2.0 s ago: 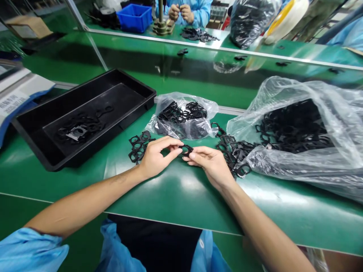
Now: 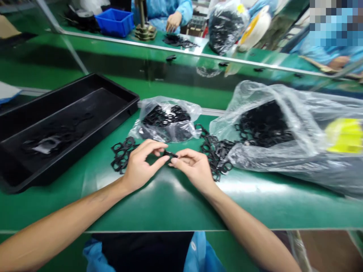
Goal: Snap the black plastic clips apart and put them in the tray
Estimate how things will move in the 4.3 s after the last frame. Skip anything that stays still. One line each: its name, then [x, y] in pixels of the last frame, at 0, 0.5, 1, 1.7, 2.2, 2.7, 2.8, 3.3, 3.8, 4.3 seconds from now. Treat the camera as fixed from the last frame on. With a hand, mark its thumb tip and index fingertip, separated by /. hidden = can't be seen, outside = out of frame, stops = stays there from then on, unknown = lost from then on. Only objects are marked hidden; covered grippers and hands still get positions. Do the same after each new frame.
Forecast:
black plastic clip: [170, 155] [171, 163] [169, 162] [169, 155] stops
right hand: [168, 160]/[174, 159] [171, 171]/[173, 167] [170, 167]/[173, 165] [170, 158]/[170, 159] [172, 157]/[171, 159] [172, 154]/[174, 159] [172, 151]/[172, 158] [173, 156]/[173, 155] [173, 157]/[175, 159] [168, 157]/[173, 156]

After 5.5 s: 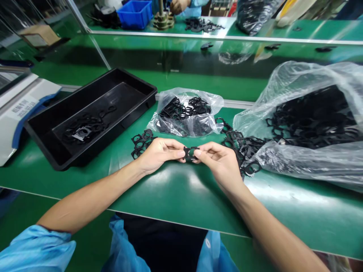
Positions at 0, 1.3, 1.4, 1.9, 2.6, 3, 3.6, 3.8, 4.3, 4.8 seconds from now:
right hand: [192, 151]/[198, 153] [189, 160]/[188, 161] [190, 156]/[188, 156] [189, 151]/[191, 153] [192, 149]/[187, 155] [193, 149]/[187, 159] [192, 148]/[194, 164] stops

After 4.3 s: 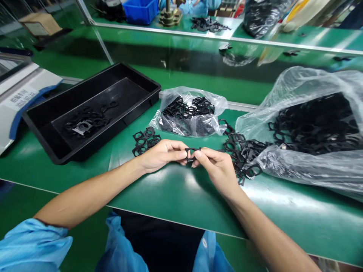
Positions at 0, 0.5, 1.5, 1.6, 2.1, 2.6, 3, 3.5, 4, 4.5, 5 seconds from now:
left hand: [191, 154]/[189, 156] [193, 155]/[192, 154] [192, 159]/[188, 154] [192, 156]/[189, 153] [192, 150]/[189, 150] [191, 150]/[186, 149] [191, 149]/[186, 148] [188, 152]/[185, 149] [189, 156]/[188, 153] stops
right hand: [194, 150]/[194, 167] [195, 149]/[195, 166] [195, 149]/[193, 163] [195, 149]/[192, 161] [194, 150]/[196, 150] [192, 152]/[194, 151] [193, 152]/[193, 150] [194, 153]/[194, 151] [195, 158]/[192, 155] [198, 160]/[196, 155] [196, 161]/[194, 153]

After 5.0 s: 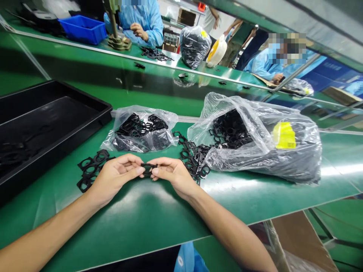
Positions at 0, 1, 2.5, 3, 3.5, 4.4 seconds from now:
black plastic ring clip: hidden hidden hidden [104, 162] [131, 151] [144, 166]
left hand: [145, 168]/[143, 164] [145, 173]/[148, 167] [10, 117]/[14, 110] [105, 165]/[109, 155] [131, 153]/[137, 153] [143, 168]/[146, 161]
right hand: [150, 172]/[148, 164] [144, 170]/[148, 167] [182, 150]/[182, 153] [147, 172]/[150, 174] [148, 177]/[151, 179] [151, 167]/[147, 166]

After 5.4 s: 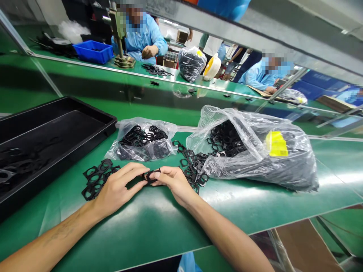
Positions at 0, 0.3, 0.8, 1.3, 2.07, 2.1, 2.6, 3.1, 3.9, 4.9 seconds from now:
black plastic ring clip: [146, 177] [142, 170] [141, 170] [147, 172] [145, 173] [145, 173] [149, 175] [146, 175] [147, 170] [147, 172]
black plastic ring clip: [153, 177] [156, 169] [152, 172] [153, 172] [148, 173] [148, 173] [151, 176] [148, 176] [148, 171] [148, 173]
left hand: [144, 179]/[149, 171] [142, 173]/[145, 166] [142, 173]/[145, 165] [144, 177]/[147, 168] [143, 174]/[148, 166] [143, 174]/[148, 166] [143, 179]/[150, 171] [145, 179]/[147, 169] [142, 170]/[139, 170] [139, 172]/[144, 173]
right hand: [152, 173]/[151, 177] [156, 167]/[152, 169] [154, 168]/[153, 171] [149, 171]/[154, 172] [148, 169]/[151, 174] [148, 169]/[151, 174] [149, 173]/[152, 176] [148, 175]/[153, 178] [148, 173]/[149, 174] [150, 166]/[153, 169]

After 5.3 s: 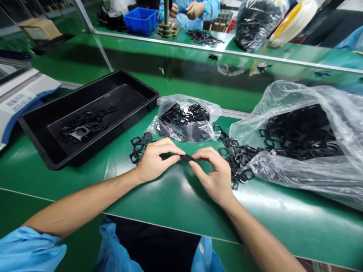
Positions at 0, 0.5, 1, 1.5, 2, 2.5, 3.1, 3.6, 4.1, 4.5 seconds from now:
left hand: [180, 154]/[184, 154] [182, 154]/[183, 154] [185, 161]/[188, 161] [184, 161]/[187, 161] [184, 161]/[187, 162] [186, 164]/[189, 162] [183, 155]/[185, 155] [183, 154]/[183, 154] stops
right hand: [191, 160]/[193, 160] [191, 159]/[192, 160] [198, 157]/[193, 157] [198, 157]/[193, 157] [198, 157]/[193, 157] [197, 158]/[193, 157] [192, 159]/[191, 162] [191, 160]/[191, 161] stops

